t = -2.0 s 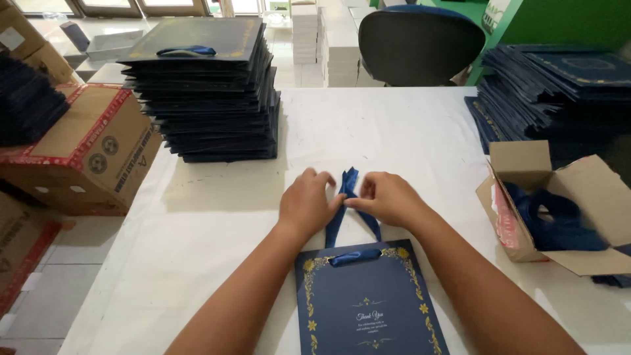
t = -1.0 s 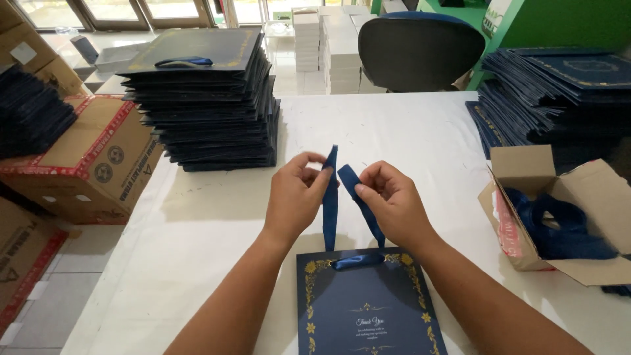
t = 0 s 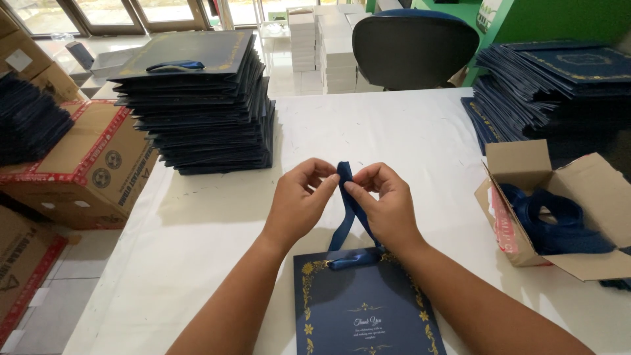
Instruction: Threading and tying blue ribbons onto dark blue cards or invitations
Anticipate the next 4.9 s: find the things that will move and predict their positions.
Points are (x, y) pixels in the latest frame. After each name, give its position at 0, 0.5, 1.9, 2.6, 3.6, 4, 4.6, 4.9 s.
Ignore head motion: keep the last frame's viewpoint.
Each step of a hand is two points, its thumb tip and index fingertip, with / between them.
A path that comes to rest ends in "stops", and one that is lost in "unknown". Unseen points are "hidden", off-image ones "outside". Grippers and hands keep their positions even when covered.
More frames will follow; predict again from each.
navy paper gift bag with gold print: (364, 316) (364, 316) (364, 316) (364, 316) (361, 311) (360, 292) (359, 288) (360, 285)
blue satin ribbon: (347, 200) (343, 202) (348, 210) (345, 212) (338, 197) (334, 192) stops
left hand: (335, 175)/(336, 170) (338, 176)/(335, 175) (340, 190)/(346, 180) (343, 184)/(349, 180) (324, 163)/(331, 160) (310, 158)/(318, 154) (303, 156)/(310, 154) (309, 157)/(314, 156)
right hand: (348, 183)/(354, 182) (339, 193)/(339, 183) (343, 192)/(339, 197) (339, 207)/(337, 209) (340, 209)/(346, 211) (341, 204)/(346, 191) (340, 207)/(339, 202) (348, 206)/(332, 217)

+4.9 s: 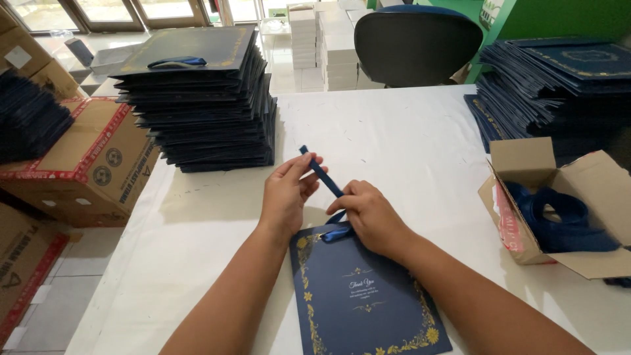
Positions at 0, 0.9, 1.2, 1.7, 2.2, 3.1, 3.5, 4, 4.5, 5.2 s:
navy paper gift bag with gold print: (362, 284) (359, 265) (356, 268) (356, 269) (357, 268) (358, 268) stops
blue satin ribbon: (332, 188) (342, 198) (341, 196) (340, 194) (341, 192) (343, 190) (345, 188) (344, 188) (351, 189) (350, 195)
left hand: (311, 155)/(315, 155) (334, 199)/(335, 155) (329, 206)/(333, 165) (339, 193)/(325, 134) (341, 198)/(343, 141) (339, 191)/(337, 140) (339, 193)/(339, 142) (337, 191)/(337, 143) (342, 192)/(343, 143) (348, 179)/(352, 171)
right hand: (350, 204)/(333, 215) (340, 193)/(349, 204) (343, 199)/(346, 205) (344, 199)/(343, 202) (348, 194)/(356, 209) (346, 189)/(354, 206) (350, 183)/(351, 204) (353, 185)/(348, 202) (351, 190)/(355, 166) (358, 183)/(354, 179)

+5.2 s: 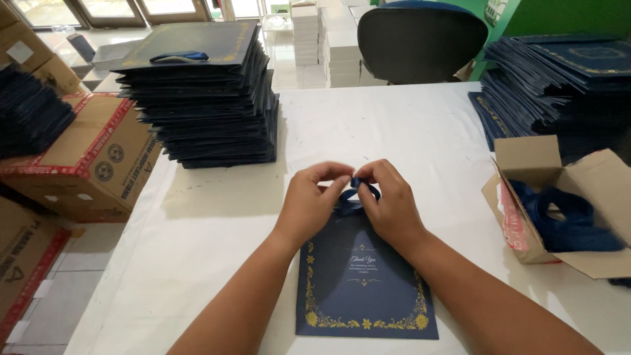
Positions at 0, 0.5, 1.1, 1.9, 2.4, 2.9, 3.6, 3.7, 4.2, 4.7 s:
navy paper gift bag with gold print: (364, 264) (363, 264) (362, 266) (362, 268) (364, 272) (364, 272) (356, 276) stops
blue satin ribbon: (353, 192) (353, 190) (353, 186) (351, 183) (350, 183) (351, 178) (362, 186) (363, 186) (356, 187) (352, 192)
left hand: (351, 177)/(355, 168) (350, 175)/(354, 175) (348, 179)/(351, 177) (346, 176)/(346, 177) (345, 174)/(347, 176) (344, 172)/(347, 172) (367, 187)/(371, 184) (368, 188)/(372, 185) (361, 177)/(363, 162) (354, 176)/(355, 168)
right hand: (360, 181)/(357, 177) (361, 185)/(359, 180) (358, 180)/(362, 180) (353, 188)/(351, 181) (354, 178)/(351, 184) (356, 175)/(352, 183) (366, 167)/(360, 168) (366, 167)/(360, 169) (360, 169)/(357, 174) (358, 173)/(357, 172)

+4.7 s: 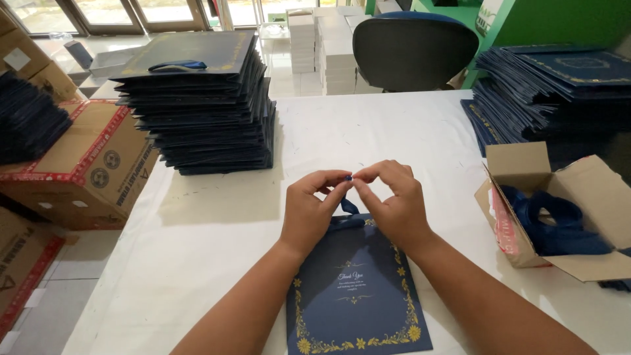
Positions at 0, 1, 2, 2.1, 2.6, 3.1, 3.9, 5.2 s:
navy paper gift bag with gold print: (351, 280) (351, 281) (357, 279) (356, 278) (356, 283) (387, 269) (428, 345) (416, 335)
blue satin ribbon: (348, 197) (352, 196) (348, 174) (347, 173) (341, 188) (391, 172) outside outside
left hand: (350, 182)/(351, 174) (355, 190)/(358, 178) (326, 169)/(336, 182) (326, 171)/(336, 185) (313, 227)/(305, 229) (351, 269)/(357, 255) outside outside
right hand: (354, 179)/(353, 178) (366, 174)/(364, 181) (373, 170)/(371, 181) (373, 170)/(370, 182) (365, 206)/(364, 184) (463, 195)/(465, 189) outside/(454, 350) outside/(440, 350)

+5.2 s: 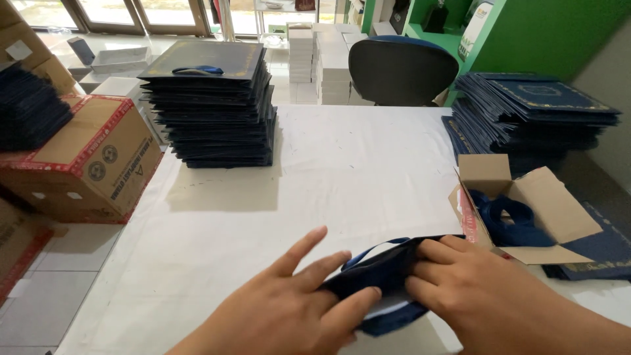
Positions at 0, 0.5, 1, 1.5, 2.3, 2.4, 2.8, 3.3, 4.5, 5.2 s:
navy paper gift bag with gold print: (385, 281) (351, 238) (332, 193) (342, 160) (193, 19) (198, 42) (197, 54) (199, 74) (236, 64) (236, 64)
blue satin ribbon: (389, 318) (357, 208) (301, 153) (292, 175) (188, 27) (190, 47) (204, 74) stops
left hand: (354, 317)/(367, 292) (318, 231)/(286, 172) (291, 190)/(290, 188) (217, 221)/(297, 180) (301, 206)/(308, 213) (302, 209)/(307, 214) (307, 219)/(309, 221) (304, 213)/(306, 219) (314, 220)/(317, 231) (289, 212)/(295, 223)
right hand: outside/(405, 303) (439, 237)/(463, 186) (399, 251)/(379, 230) (391, 193)/(393, 191) (232, 21)/outside (231, 37)/(246, 17) (213, 31)/(249, 50) (174, 87)/(190, 67) (281, 44)/(287, 2) (620, 277)/outside

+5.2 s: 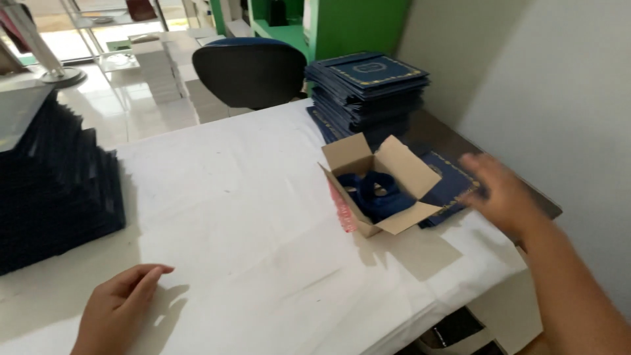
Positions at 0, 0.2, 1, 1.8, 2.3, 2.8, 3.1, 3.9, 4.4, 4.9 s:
navy paper gift bag with gold print: (449, 185) (450, 193) (294, 197) (244, 286) (249, 299) (245, 300) (242, 302) (237, 305) stops
blue satin ribbon: hidden hidden hidden hidden (370, 180) (374, 174) (405, 75) (234, 218) (259, 191) (252, 205)
left hand: (155, 272)/(172, 278) (154, 267)/(169, 275) (123, 254)/(141, 252) (207, 289)/(207, 264) (242, 329)/(233, 278) (242, 325)/(236, 266) (239, 322)/(234, 268) (194, 242)/(200, 253) (210, 257)/(209, 272) (208, 257)/(210, 267)
right hand: (462, 198)/(464, 157) (456, 237)/(454, 197) (330, 227)/(314, 187) (268, 309)/(261, 252) (369, 192)/(386, 191) (385, 177)/(384, 177) (441, 28)/(441, 46) (266, 191)/(265, 188) (227, 238)/(230, 215) (204, 262)/(194, 240)

